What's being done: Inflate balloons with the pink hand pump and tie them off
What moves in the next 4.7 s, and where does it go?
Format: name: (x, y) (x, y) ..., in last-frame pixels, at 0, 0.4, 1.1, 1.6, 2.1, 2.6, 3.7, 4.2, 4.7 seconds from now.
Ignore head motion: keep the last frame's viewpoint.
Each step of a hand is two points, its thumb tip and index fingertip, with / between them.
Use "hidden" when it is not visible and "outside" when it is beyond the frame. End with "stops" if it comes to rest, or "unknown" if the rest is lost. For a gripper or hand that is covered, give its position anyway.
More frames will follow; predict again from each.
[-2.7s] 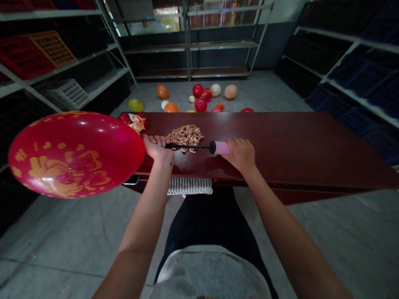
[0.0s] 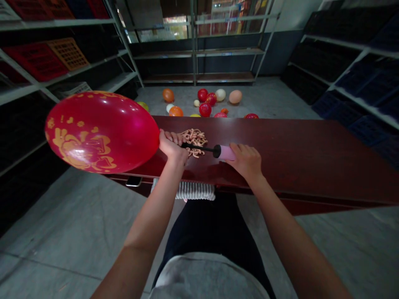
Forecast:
red balloon with gold print: (102, 133) (76, 152) (132, 135) (97, 143) (75, 146) (145, 125) (72, 143) (137, 123) (127, 130)
left hand: (162, 129)/(168, 141) (151, 129)/(158, 142) (192, 130)/(199, 143) (161, 132)/(167, 143) (151, 131)/(158, 142) (192, 129)/(196, 140) (150, 131)/(155, 142) (184, 126)/(192, 140) (180, 130)/(185, 141)
right hand: (226, 156)/(231, 148) (219, 153)/(219, 145) (213, 148)/(217, 142) (214, 151)/(215, 143) (215, 150)/(216, 145) (215, 147)/(218, 141) (214, 150)/(215, 144) stops

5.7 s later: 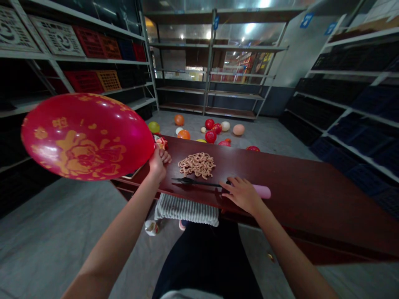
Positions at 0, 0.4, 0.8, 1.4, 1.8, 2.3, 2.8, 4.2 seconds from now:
red balloon with gold print: (87, 136) (199, 117) (248, 125) (223, 127) (219, 128) (224, 125) (232, 119) (224, 126)
left hand: (159, 142)/(160, 156) (204, 150)/(201, 156) (211, 153)/(213, 154) (211, 154)/(208, 158) (212, 155)/(210, 159) (217, 146)/(215, 151) (219, 155)/(213, 156) (222, 142)/(223, 139)
right hand: (224, 192)/(220, 183) (214, 182)/(211, 173) (216, 156)/(208, 143) (213, 152)/(210, 150) (215, 151)/(212, 153) (218, 149)/(215, 149) (224, 146)/(220, 147) (219, 149)/(216, 150)

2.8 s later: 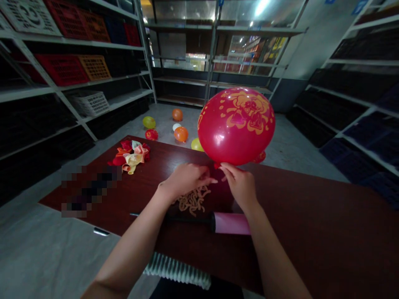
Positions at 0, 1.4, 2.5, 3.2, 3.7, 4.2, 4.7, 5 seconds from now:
red balloon with gold print: (236, 126) (224, 140) (207, 140) (217, 141) (222, 142) (220, 139) (222, 140) (229, 140)
short beige cord: hidden (218, 167) (223, 165) (223, 163) (213, 166) (216, 162) (212, 161) (213, 164)
left hand: (214, 182)/(207, 181) (219, 169)/(221, 164) (217, 174)/(224, 170) (216, 165)/(217, 163) (210, 156)/(209, 155) (213, 159)/(212, 159) (210, 156)/(209, 155) (213, 159)/(213, 158)
right hand: (223, 167)/(217, 166) (215, 172)/(211, 171) (215, 172)/(211, 169) (235, 164)/(233, 180) (211, 173)/(219, 190) (211, 174)/(218, 175) (217, 169)/(215, 169) (211, 172)/(208, 175)

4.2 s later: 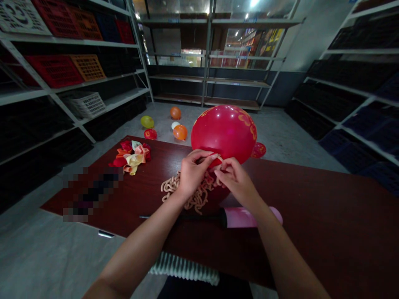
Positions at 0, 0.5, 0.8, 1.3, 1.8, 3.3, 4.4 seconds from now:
red balloon with gold print: (224, 135) (226, 136) (233, 136) (240, 123) (226, 129) (233, 128) (207, 126)
short beige cord: (220, 159) (216, 158) (217, 161) (224, 166) hidden (223, 163) (232, 167)
left hand: (217, 156)/(216, 156) (214, 153)/(213, 152) (217, 156)/(216, 155) (223, 162)/(222, 160) (226, 171)/(230, 169) (219, 159)/(219, 159) (229, 174)/(231, 172)
right hand: (216, 171)/(222, 172) (222, 166)/(219, 166) (215, 169)/(212, 173) (225, 168)/(226, 173) (226, 163)/(232, 175) (217, 169)/(220, 178) (234, 159)/(237, 168)

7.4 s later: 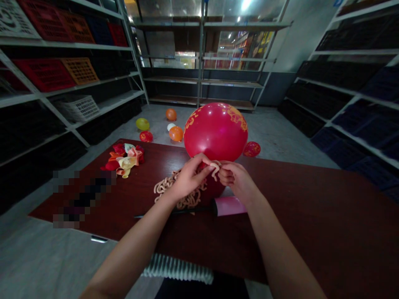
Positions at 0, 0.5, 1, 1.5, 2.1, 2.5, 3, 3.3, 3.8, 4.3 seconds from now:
red balloon with gold print: (216, 133) (217, 137) (217, 137) (217, 137) (219, 138) (220, 140) (218, 137) (219, 138) (218, 138) (201, 137)
short beige cord: (216, 169) (206, 169) (208, 158) (215, 163) (210, 166) (207, 162) (218, 161) (207, 162) (206, 162) (218, 164)
left hand: (213, 166)/(213, 168) (210, 162)/(212, 159) (201, 152)/(211, 162) (212, 168)/(217, 161) (206, 169)/(211, 167) (209, 162)/(204, 159) (212, 161)/(215, 159) (203, 153)/(203, 160) (210, 160)/(204, 158) (215, 169)/(213, 163)
right hand: (219, 167)/(219, 170) (206, 171)/(205, 169) (210, 164)/(208, 168) (218, 166)/(215, 165) (217, 167)/(214, 165) (210, 166)/(207, 163) (215, 162)/(211, 164) (211, 162)/(207, 162) (217, 161)/(211, 162) (224, 158)/(220, 162)

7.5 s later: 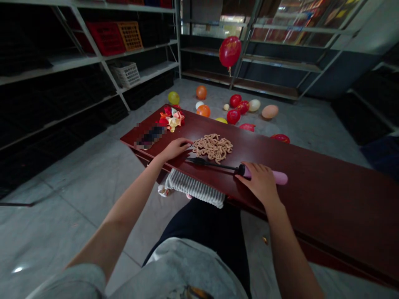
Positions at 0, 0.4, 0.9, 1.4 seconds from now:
pink hand pump: (251, 172) (254, 174) (229, 165) (233, 170)
left hand: (190, 145)/(193, 144) (178, 135)/(180, 130) (178, 131)/(178, 127) (175, 123)/(177, 124)
right hand: (237, 174)/(242, 164) (238, 171)/(245, 164) (224, 149)/(222, 155) (222, 160)/(225, 163)

